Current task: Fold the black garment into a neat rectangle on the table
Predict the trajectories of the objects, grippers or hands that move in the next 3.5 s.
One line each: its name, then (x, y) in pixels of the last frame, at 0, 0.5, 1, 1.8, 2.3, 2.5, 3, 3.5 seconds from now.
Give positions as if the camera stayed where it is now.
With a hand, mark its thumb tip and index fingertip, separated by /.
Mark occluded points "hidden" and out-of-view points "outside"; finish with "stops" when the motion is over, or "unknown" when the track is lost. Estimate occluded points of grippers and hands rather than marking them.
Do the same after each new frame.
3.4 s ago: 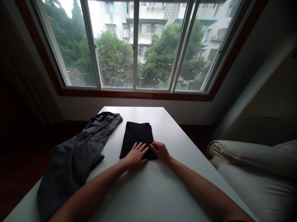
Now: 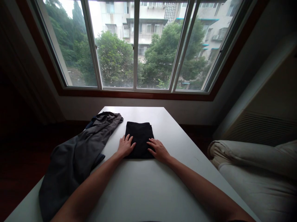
right hand: (148, 150)/(146, 143) (148, 150)/(147, 142) (148, 149)/(147, 141) (145, 155)/(142, 145) (147, 151)/(144, 143) (147, 150)/(145, 143) (148, 149)/(146, 143) (149, 148)/(147, 143)

